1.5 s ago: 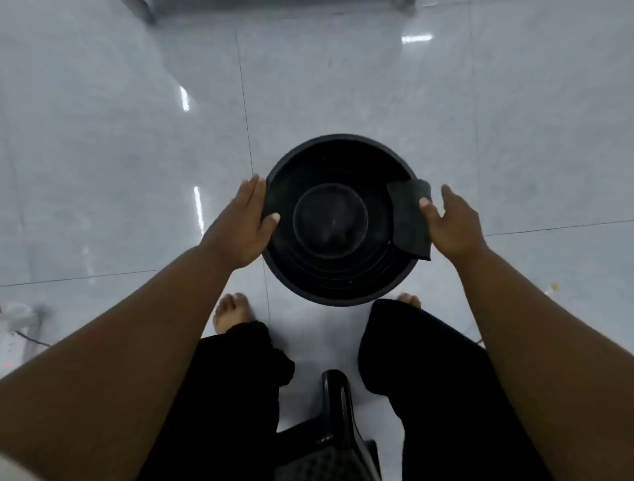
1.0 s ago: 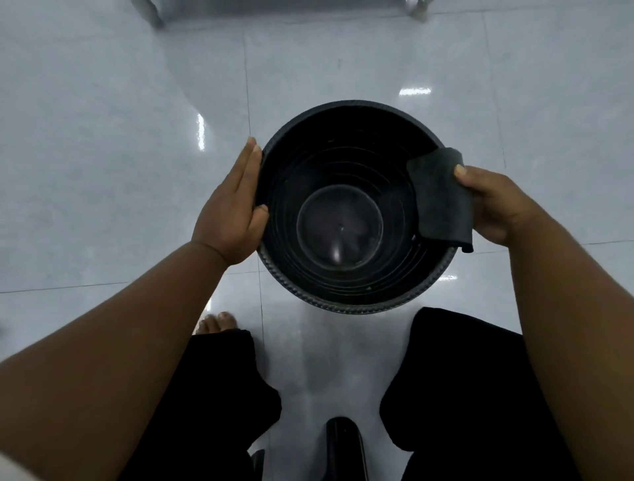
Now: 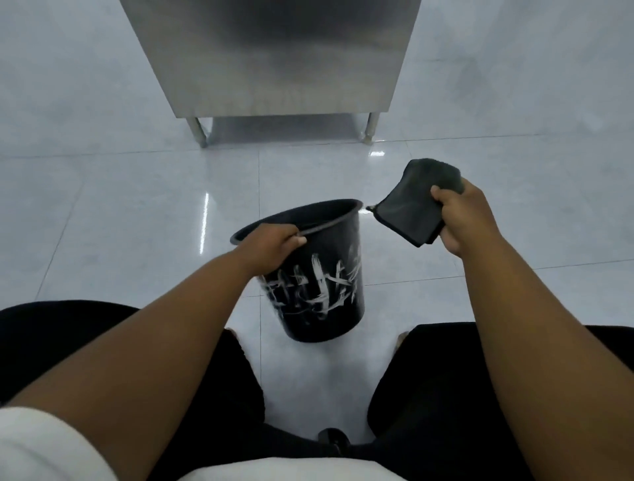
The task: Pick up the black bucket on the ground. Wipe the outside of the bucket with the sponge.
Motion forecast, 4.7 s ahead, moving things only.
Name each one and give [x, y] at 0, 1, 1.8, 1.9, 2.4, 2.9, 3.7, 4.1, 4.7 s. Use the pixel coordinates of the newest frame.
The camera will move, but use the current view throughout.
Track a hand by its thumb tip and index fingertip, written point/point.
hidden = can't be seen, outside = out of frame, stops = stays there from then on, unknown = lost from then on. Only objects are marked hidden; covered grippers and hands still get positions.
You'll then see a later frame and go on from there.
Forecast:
black plastic bucket: [310, 270] [293, 289] [298, 283] [299, 283] [300, 283] [303, 277] stops
dark gray and green sponge cloth: [418, 201] [298, 238] [316, 251] [303, 250] [348, 277] [287, 324] [290, 290] [343, 256] [306, 268]
left hand: [303, 238]/[293, 250] [278, 221]/[276, 246] [281, 220]/[279, 245] [282, 217]/[284, 238] [279, 221]/[273, 249] [291, 216]/[285, 240] [284, 218]/[282, 238] [281, 218]/[285, 238] [288, 217]/[290, 241]
right hand: [432, 192]/[431, 176] [286, 250]/[308, 217] [299, 249]/[323, 226] [276, 273]/[294, 230] [333, 254]/[348, 253] [291, 363]/[269, 328] [283, 327]/[264, 287] [340, 232]/[344, 239] [289, 288]/[286, 249]

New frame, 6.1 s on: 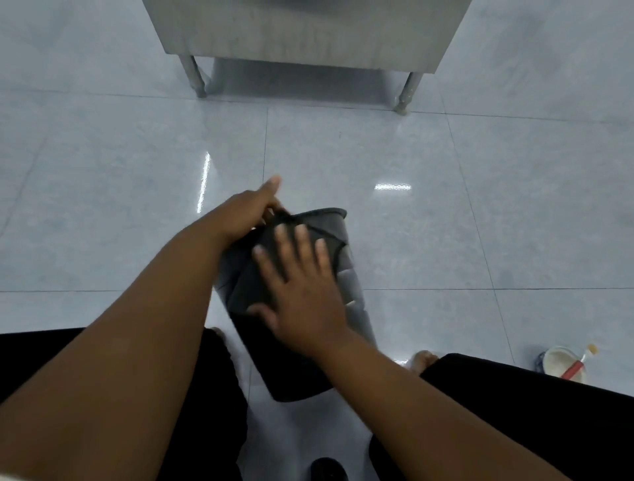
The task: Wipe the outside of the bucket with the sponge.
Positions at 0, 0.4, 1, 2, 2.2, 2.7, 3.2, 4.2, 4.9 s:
black plastic bucket: [292, 300] [283, 306] [281, 307] [285, 304] [290, 303] [284, 305] [289, 297] [289, 302] [269, 307]
dark gray and green sponge cloth: [285, 275] [300, 278] [261, 314] [356, 325] [304, 306] [340, 267] [257, 330] [269, 324] [251, 307]
left hand: [281, 178]/[289, 223] [289, 199]/[283, 238] [288, 210]/[277, 240] [284, 210]/[260, 237] [290, 211]/[265, 236] [271, 198]/[275, 232] [273, 207]/[273, 238] [306, 199]/[278, 233] [262, 200]/[263, 239]
right hand: [252, 303]/[260, 245] [279, 286]/[290, 235] [252, 360]/[233, 311] [355, 296]/[355, 293] [263, 331]/[289, 276] [334, 241]/[338, 248] [258, 374]/[241, 341] [250, 363]/[233, 311] [235, 351]/[215, 307]

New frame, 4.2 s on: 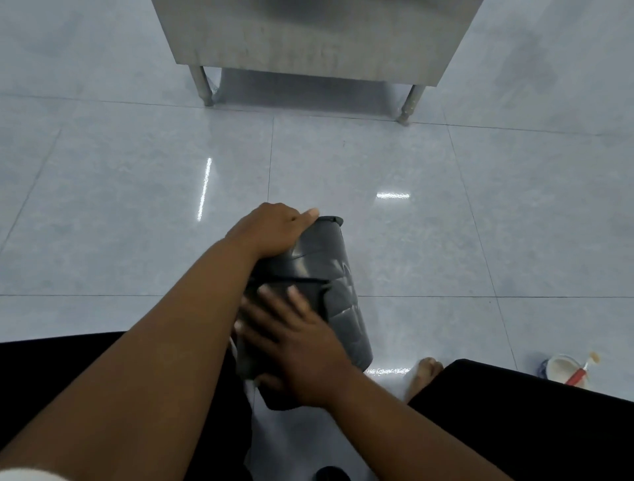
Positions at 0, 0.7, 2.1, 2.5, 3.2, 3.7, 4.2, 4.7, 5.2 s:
black plastic bucket: [300, 307] [280, 312] [300, 303] [303, 303] [289, 314] [284, 316] [286, 312] [295, 304] [313, 293]
dark gray and green sponge cloth: [279, 329] [262, 312] [313, 335] [367, 318] [283, 322] [293, 303] [335, 263] [261, 338] [357, 292]
left hand: [318, 207]/[290, 239] [274, 207]/[274, 245] [293, 218]/[265, 246] [292, 206]/[286, 246] [304, 209]/[287, 242] [290, 213]/[265, 240] [280, 211]/[272, 240] [286, 211]/[280, 240] [289, 204]/[286, 235]
right hand: [260, 369]/[244, 316] [246, 357]/[226, 312] [278, 367]/[291, 306] [358, 301]/[366, 282] [256, 352]/[263, 291] [259, 324]/[281, 271] [333, 244]/[334, 243] [254, 375]/[235, 345] [327, 283]/[356, 252]

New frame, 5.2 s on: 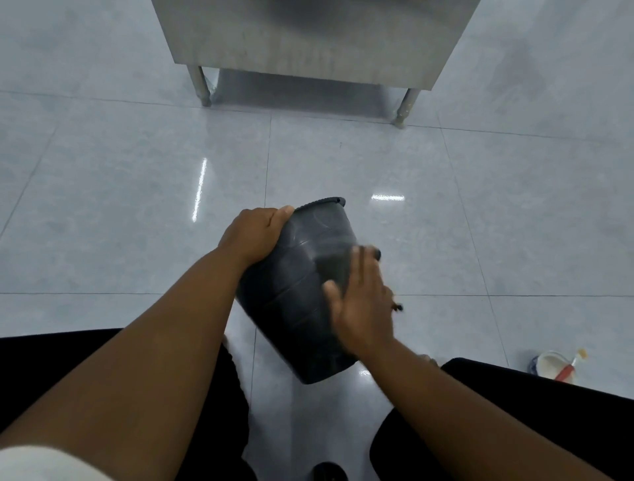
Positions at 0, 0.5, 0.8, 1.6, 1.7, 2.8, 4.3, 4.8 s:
black plastic bucket: [311, 291] [306, 291] [298, 296] [286, 303] [290, 304] [302, 300] [314, 299] [318, 294]
dark gray and green sponge cloth: [355, 290] [364, 300] [308, 305] [345, 305] [329, 297] [294, 274] [356, 251] [336, 304]
left hand: [288, 202]/[285, 234] [278, 212]/[275, 239] [241, 220]/[244, 238] [277, 209]/[261, 246] [281, 210]/[265, 246] [292, 198]/[290, 238] [301, 209]/[287, 242] [310, 207]/[288, 240]
right hand: [325, 280]/[354, 250] [359, 279]/[368, 255] [274, 334]/[289, 274] [346, 279]/[346, 279] [298, 298]/[333, 261] [267, 297]/[272, 245] [357, 233]/[359, 237] [309, 317]/[336, 261]

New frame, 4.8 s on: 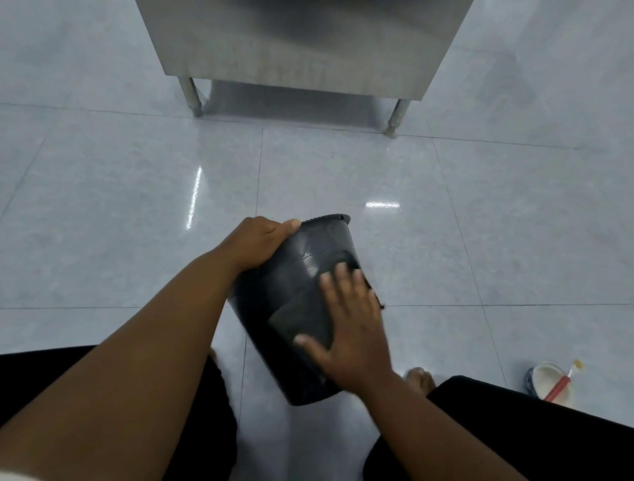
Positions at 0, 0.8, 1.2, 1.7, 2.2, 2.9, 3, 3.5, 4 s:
dark gray and green sponge cloth: [325, 317] [333, 330] [336, 301] [295, 308] [266, 305] [293, 292] [266, 343] [357, 310] [317, 328]
left hand: [297, 218]/[276, 252] [292, 216]/[283, 250] [261, 212]/[260, 250] [294, 212]/[275, 241] [290, 197]/[292, 240] [291, 218]/[282, 247] [292, 216]/[287, 244] [276, 223]/[261, 256] [276, 221]/[255, 254]
right hand: [297, 332]/[325, 273] [316, 352]/[335, 289] [307, 291]/[348, 261] [272, 336]/[280, 272] [235, 340]/[234, 277] [257, 320]/[273, 262] [254, 386]/[234, 338] [360, 296]/[363, 289] [293, 349]/[297, 296]

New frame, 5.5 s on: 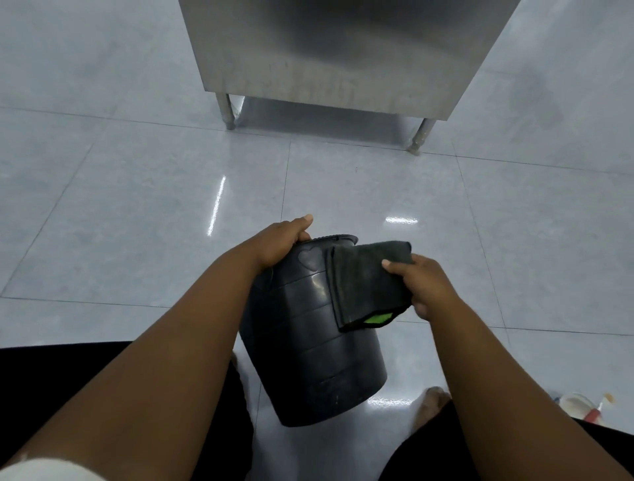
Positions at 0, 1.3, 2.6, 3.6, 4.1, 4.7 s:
black plastic bucket: [311, 329] [310, 330] [305, 333] [316, 321] [307, 314] [303, 322]
dark gray and green sponge cloth: [369, 284] [340, 273] [377, 352] [338, 279] [362, 304] [286, 375]
left hand: [313, 217]/[318, 255] [309, 228]/[312, 254] [314, 230]/[302, 265] [298, 234]/[290, 262] [249, 251]/[254, 263] [298, 225]/[274, 258]
right hand: [381, 265]/[386, 259] [345, 256]/[356, 233] [374, 316]/[368, 310] [309, 282]/[329, 240] [358, 303]/[371, 279] [269, 418]/[254, 377]

